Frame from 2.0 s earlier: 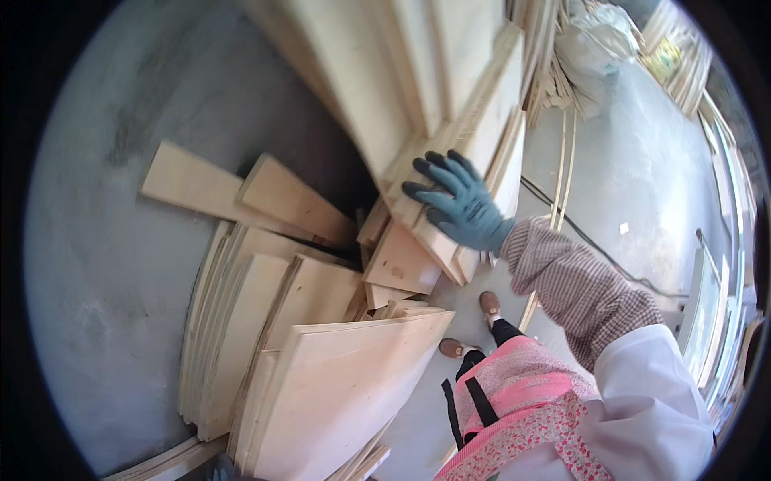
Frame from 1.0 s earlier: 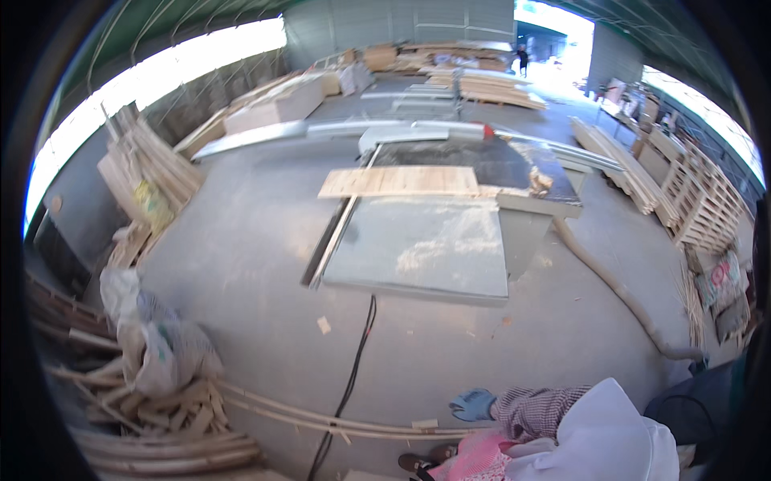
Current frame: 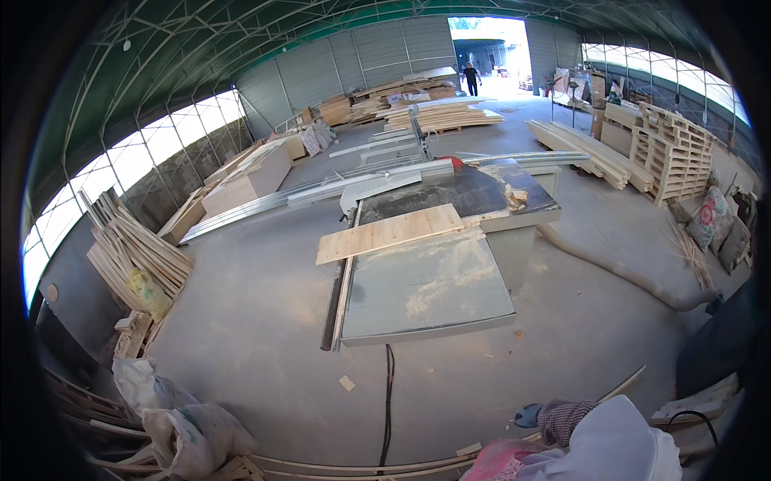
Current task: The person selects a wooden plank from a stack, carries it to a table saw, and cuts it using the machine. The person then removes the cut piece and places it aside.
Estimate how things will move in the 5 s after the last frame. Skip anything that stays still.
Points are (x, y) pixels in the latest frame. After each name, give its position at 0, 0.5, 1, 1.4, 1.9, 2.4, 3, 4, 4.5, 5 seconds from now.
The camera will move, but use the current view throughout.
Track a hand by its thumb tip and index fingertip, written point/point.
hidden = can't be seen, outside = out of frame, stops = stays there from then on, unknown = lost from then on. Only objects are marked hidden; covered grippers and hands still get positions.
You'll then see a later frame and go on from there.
left hand: outside outside outside outside outside outside outside (237, 448)/(236, 453) (236, 382)/(234, 384) (233, 342)/(231, 345)
right hand: (513, 424)/(517, 422) (501, 428)/(503, 427) (515, 432)/(519, 431) (516, 423)/(518, 423) (514, 339)/(526, 316) (545, 194)/(566, 144) (501, 253)/(506, 231) (331, 310)/(328, 305) (328, 294)/(329, 290) (328, 294)/(335, 303)

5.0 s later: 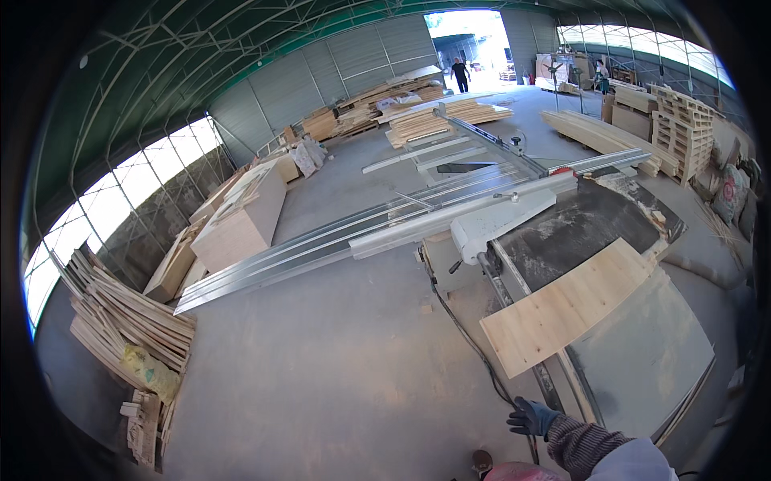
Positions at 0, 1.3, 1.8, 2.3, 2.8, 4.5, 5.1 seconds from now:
wide pale plywood panel: hidden hidden hidden hidden hidden (225, 393) (228, 308)
left hand: outside outside outside outside outside (187, 460)/(183, 456) (180, 389)/(192, 391)
right hand: (518, 399)/(517, 402) (524, 372)/(523, 374) (523, 375)/(523, 378) (524, 373)/(523, 376) (523, 373)/(523, 376) (331, 419)/(313, 431) (281, 303)/(283, 312)

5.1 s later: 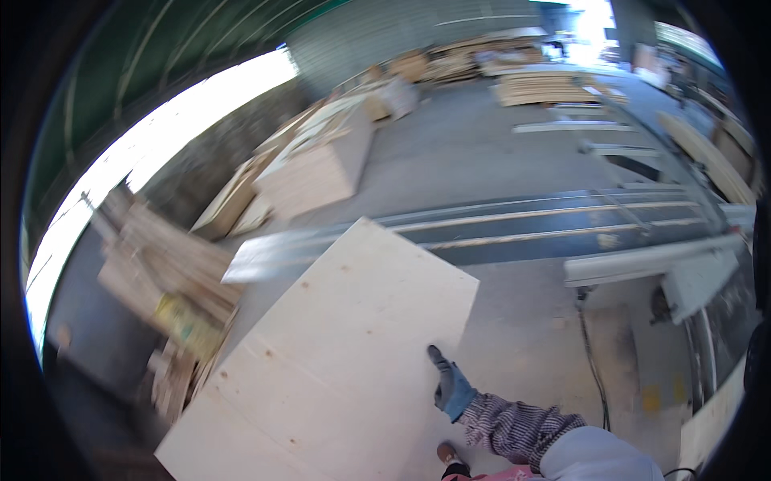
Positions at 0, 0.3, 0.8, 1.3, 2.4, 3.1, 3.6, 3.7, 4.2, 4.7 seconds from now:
wide pale plywood panel: (331, 361) (370, 296) (394, 264) (393, 263) (403, 231) stops
metal-handled claw hammer: (629, 213) (629, 213) (629, 213) (629, 213) (629, 213) (620, 205) (699, 283) (690, 330) (679, 349) (707, 294)
left hand: outside (265, 395)/(291, 393) (297, 333)/(301, 334) (285, 297)/(277, 302) (403, 280)/(389, 265) (409, 286)/(392, 274) (422, 270)/(404, 258) (412, 268)/(397, 257) (479, 322)/(476, 311) (481, 353)/(472, 346)
right hand: (434, 348)/(427, 356) (444, 291)/(453, 284) (440, 260)/(445, 263) (382, 276)/(383, 296) (640, 242)/(651, 230) (654, 233)/(659, 224) (674, 362)/(673, 370) (646, 402)/(642, 406) (648, 405)/(642, 405) (694, 321)/(691, 325)

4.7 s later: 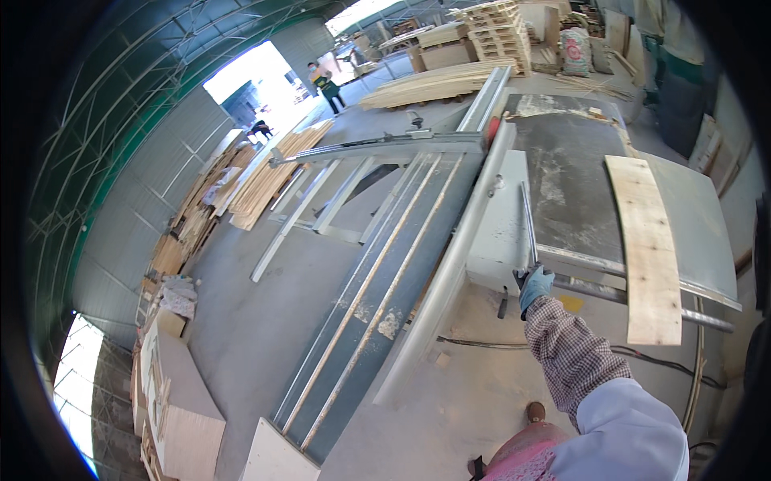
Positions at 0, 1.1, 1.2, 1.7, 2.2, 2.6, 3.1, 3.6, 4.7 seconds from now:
narrow knotty plywood plank: (647, 244) (647, 244) (647, 244) (660, 238) (655, 363) (625, 392) outside hidden hidden
metal-handled claw hammer: (530, 231) (513, 214) stops
left hand: outside/(401, 480) (443, 436)/(440, 429) (447, 431)/(444, 423) (447, 457)/(448, 448) outside outside outside unknown
right hand: (542, 262)/(543, 266) (672, 335)/(684, 332) (675, 360)/(676, 360) (663, 305)/(660, 298) (648, 460)/(653, 450) outside/(647, 480) outside unknown

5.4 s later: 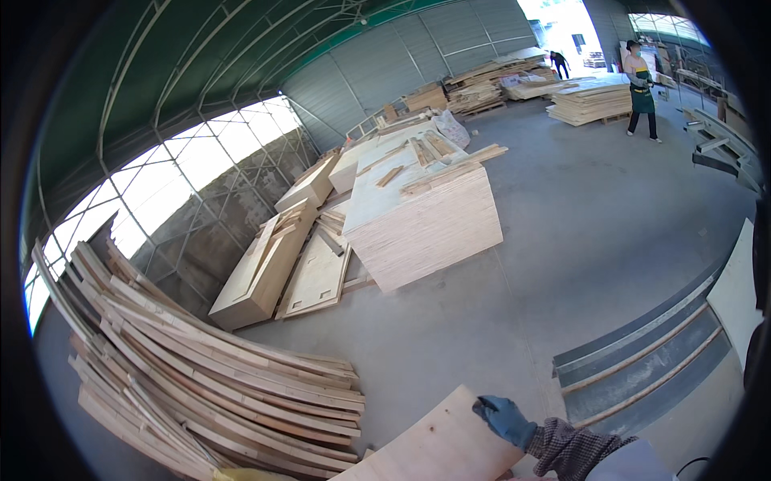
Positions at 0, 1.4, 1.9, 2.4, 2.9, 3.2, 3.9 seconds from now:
narrow knotty plywood plank: (434, 451) (529, 254) (611, 212) (651, 187) (714, 167) (753, 198) hidden
left hand: (395, 463)/(412, 452) (484, 258)/(497, 267) (588, 206)/(594, 216) (624, 182)/(629, 191) (697, 157)/(702, 166) (713, 160)/(716, 170) (717, 162)/(719, 170)
right hand: (472, 409)/(474, 407) (568, 265)/(568, 261) (636, 225)/(634, 225) (671, 197)/(670, 198) (728, 189)/(726, 190) (749, 212)/(747, 211) unknown

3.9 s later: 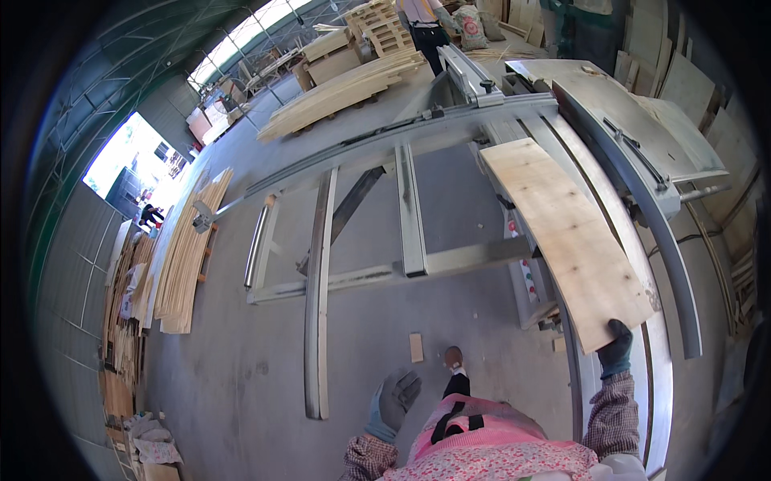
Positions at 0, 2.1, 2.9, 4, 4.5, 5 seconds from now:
narrow knotty plywood plank: (569, 238) (548, 192) (550, 192) (580, 230) (573, 227) (562, 209)
left hand: (392, 377)/(404, 372) (379, 299)/(375, 295) (388, 301)/(385, 297) (400, 290)/(382, 283) (409, 294)/(388, 276) (421, 293)/(395, 271)
right hand: (615, 327)/(612, 325) (575, 216)/(583, 205) (573, 220)/(579, 207) (574, 231)/(587, 214) (575, 229)/(587, 213) unknown

